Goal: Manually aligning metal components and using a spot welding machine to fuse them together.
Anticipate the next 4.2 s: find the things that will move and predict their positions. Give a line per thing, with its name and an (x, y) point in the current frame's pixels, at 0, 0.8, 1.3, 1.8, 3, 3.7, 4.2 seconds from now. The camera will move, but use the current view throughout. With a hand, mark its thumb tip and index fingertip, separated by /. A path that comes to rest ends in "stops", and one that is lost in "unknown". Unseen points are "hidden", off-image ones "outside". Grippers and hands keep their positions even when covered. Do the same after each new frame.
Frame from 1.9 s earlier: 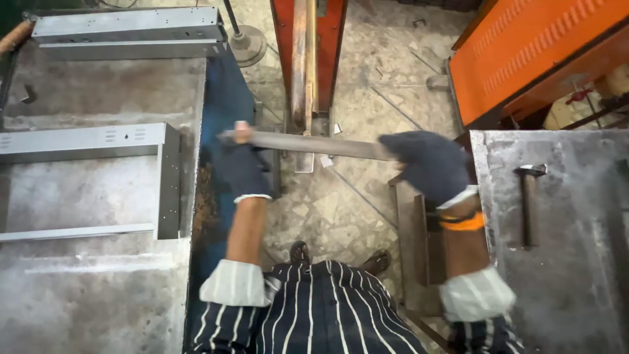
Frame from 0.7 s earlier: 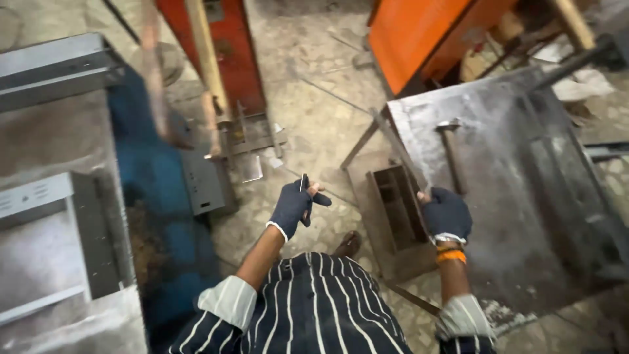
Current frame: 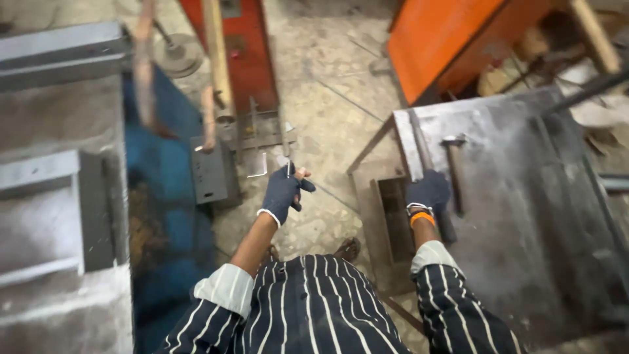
grey rectangular sheet-metal frame: (44, 216) outside (56, 224) (216, 222) (267, 230) (236, 203) (242, 194)
small flat metal strip: (288, 170) (118, 200) hidden hidden hidden hidden (229, 162)
left hand: (303, 168)/(308, 177) (122, 196)/(120, 204) (196, 202)/(198, 200) (341, 213)/(343, 208) (278, 226)/(282, 225) (241, 201)/(250, 200) (206, 149)/(211, 145)
right hand: (416, 186)/(425, 183) (194, 192)/(195, 184) (233, 195)/(234, 190) (335, 174)/(318, 173) (272, 164)/(267, 156) (251, 204)/(263, 131) (261, 207)/(268, 148)

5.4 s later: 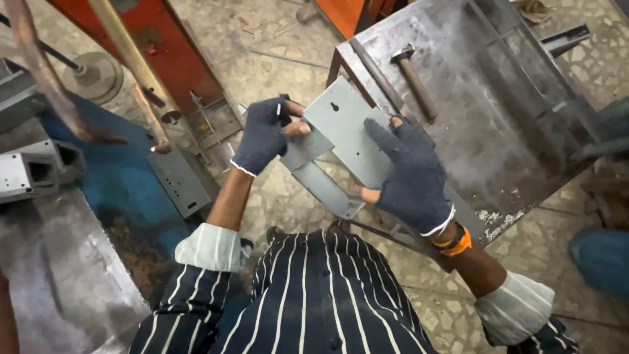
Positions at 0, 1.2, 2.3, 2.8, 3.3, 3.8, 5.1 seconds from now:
grey rectangular sheet-metal frame: (369, 172) (383, 172) (383, 171) (378, 174) (307, 180) (231, 178) (224, 186)
small flat metal strip: (313, 144) (326, 122) (329, 144) (267, 139) (144, 175) (112, 188) (158, 181)
left hand: (309, 132)/(304, 111) (348, 139)/(333, 96) (330, 141)/(325, 127) (278, 144)/(272, 138) (167, 183)/(170, 189) (118, 189)/(110, 179) (123, 163)/(124, 144)
right hand: (359, 189)/(369, 123) (364, 185)/(384, 126) (377, 193)/(378, 136) (363, 193)/(366, 133) (297, 202)/(272, 149) (219, 199)/(185, 146) (216, 207)/(181, 156)

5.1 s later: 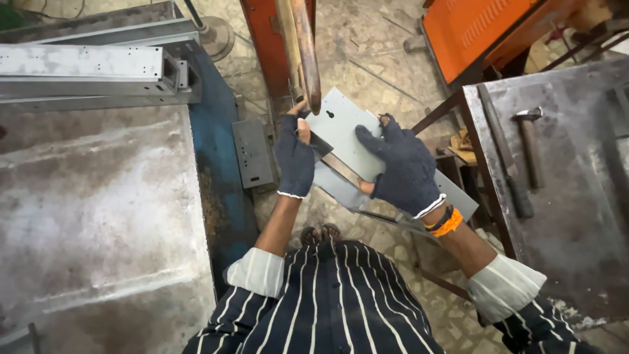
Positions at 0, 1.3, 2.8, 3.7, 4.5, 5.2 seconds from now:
grey rectangular sheet-metal frame: (378, 167) (390, 172) (385, 164) (380, 160) (399, 156) (408, 138)
small flat metal strip: (318, 144) (322, 131) (318, 126) (314, 120) (330, 131) (336, 146)
left hand: (303, 119)/(303, 103) (331, 126)/(313, 108) (321, 120)/(311, 104) (311, 107)/(305, 99) (351, 140)/(315, 107) (353, 145)/(317, 124)
right hand: (361, 184)/(357, 128) (369, 180)/(367, 124) (364, 181)/(363, 125) (358, 176)/(358, 119) (383, 169)/(373, 117) (394, 163)/(373, 116)

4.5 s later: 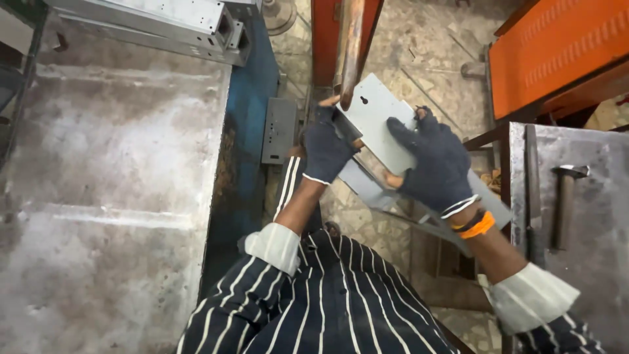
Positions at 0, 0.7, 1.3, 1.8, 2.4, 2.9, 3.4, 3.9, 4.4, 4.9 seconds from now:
hammer with wooden handle: (565, 206) (565, 206) (565, 206) (565, 206) (565, 206) (565, 206) (565, 206) (555, 185) (582, 194) (587, 207)
grey rectangular sheet-metal frame: (408, 167) (422, 152) (407, 173) (376, 191) (394, 211) (391, 223) (400, 210) (385, 193) (403, 188) (399, 193)
small flat metal strip: (347, 126) (350, 142) (347, 124) (342, 129) (340, 162) (324, 146) (376, 147) (382, 142) (391, 138) (393, 139)
left hand: (366, 140)/(339, 97) (366, 146)/(337, 116) (361, 137)/(341, 95) (354, 149)/(342, 96) (321, 161)/(335, 137) (303, 151)/(304, 149) (360, 151)/(355, 154) (370, 151)/(364, 156) (379, 146)/(376, 149) (378, 148)/(374, 149)
right hand: (388, 175)/(392, 121) (401, 172)/(392, 120) (384, 182)/(387, 128) (355, 175)/(390, 117) (364, 200)/(398, 140) (379, 243)/(434, 171) (484, 241)/(511, 189) (537, 208)/(553, 202) (561, 200)/(548, 213) (557, 222)/(570, 205)

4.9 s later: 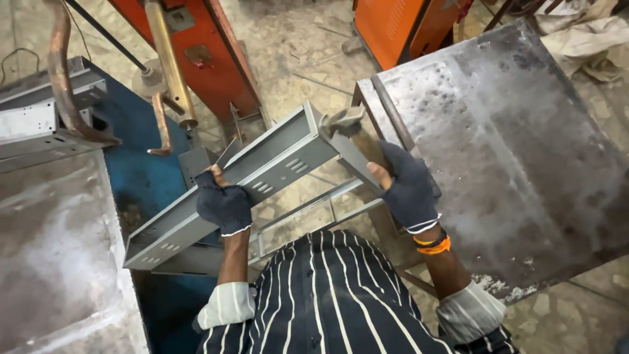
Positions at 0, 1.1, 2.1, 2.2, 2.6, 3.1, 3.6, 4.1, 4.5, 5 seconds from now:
hammer with wooden handle: (366, 146) (396, 136) (411, 120) stops
grey rectangular sheet-metal frame: (260, 197) (270, 199) (252, 202) (248, 195) (233, 190) (213, 195) (214, 218) (183, 276) (146, 251) (135, 203)
small flat metal strip: (227, 153) (228, 157) (264, 156) (263, 159) (219, 148) (250, 179) (204, 196) (162, 212) (123, 193) (117, 137)
left hand: (214, 168)/(216, 169) (212, 173)/(215, 175) (254, 174)/(251, 167) (252, 183)/(246, 174) (214, 178)/(208, 164) (237, 196)/(236, 185) (75, 215)/(71, 212) (143, 224)/(163, 233) (97, 204)/(120, 208) (95, 147)/(114, 157)
right hand: (367, 165)/(375, 145) (399, 148)/(409, 137) (272, 192)/(274, 187) (277, 195)/(279, 190) (282, 193)/(292, 177) (254, 198)/(256, 187) (256, 206)/(272, 198) (233, 220)/(226, 206) (183, 211)/(181, 173) (150, 185)/(165, 118)

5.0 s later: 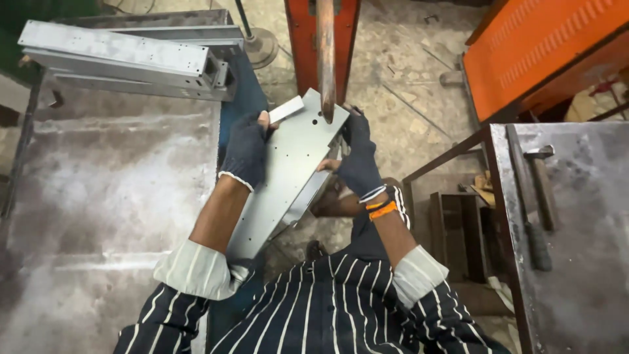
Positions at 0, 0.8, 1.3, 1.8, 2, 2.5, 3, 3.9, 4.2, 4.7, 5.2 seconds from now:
grey rectangular sheet-metal frame: (285, 177) (291, 182) (298, 179) (301, 178) (300, 180) (300, 181) (299, 176) (302, 181) (302, 180) (302, 176) (298, 175)
small flat metal strip: (286, 109) (296, 132) (326, 122) (356, 113) (351, 107) (341, 102) (344, 103) (352, 116) hidden hidden hidden
left hand: (266, 113)/(275, 126) (276, 128)/(281, 140) (304, 149)/(292, 122) (300, 143)/(288, 114) (300, 144)/(282, 116) (299, 141)/(288, 116) (302, 128)/(298, 106) (304, 138)/(301, 115) stops
right hand: (315, 165)/(348, 107) (329, 158)/(360, 127) (367, 158)/(360, 154) (370, 125)/(366, 114) (357, 113)/(353, 100) (345, 110)/(338, 96) (348, 107)/(341, 99) (344, 143)/(349, 109) (332, 146)/(350, 111) (334, 145)/(350, 114) (337, 144)/(353, 112)

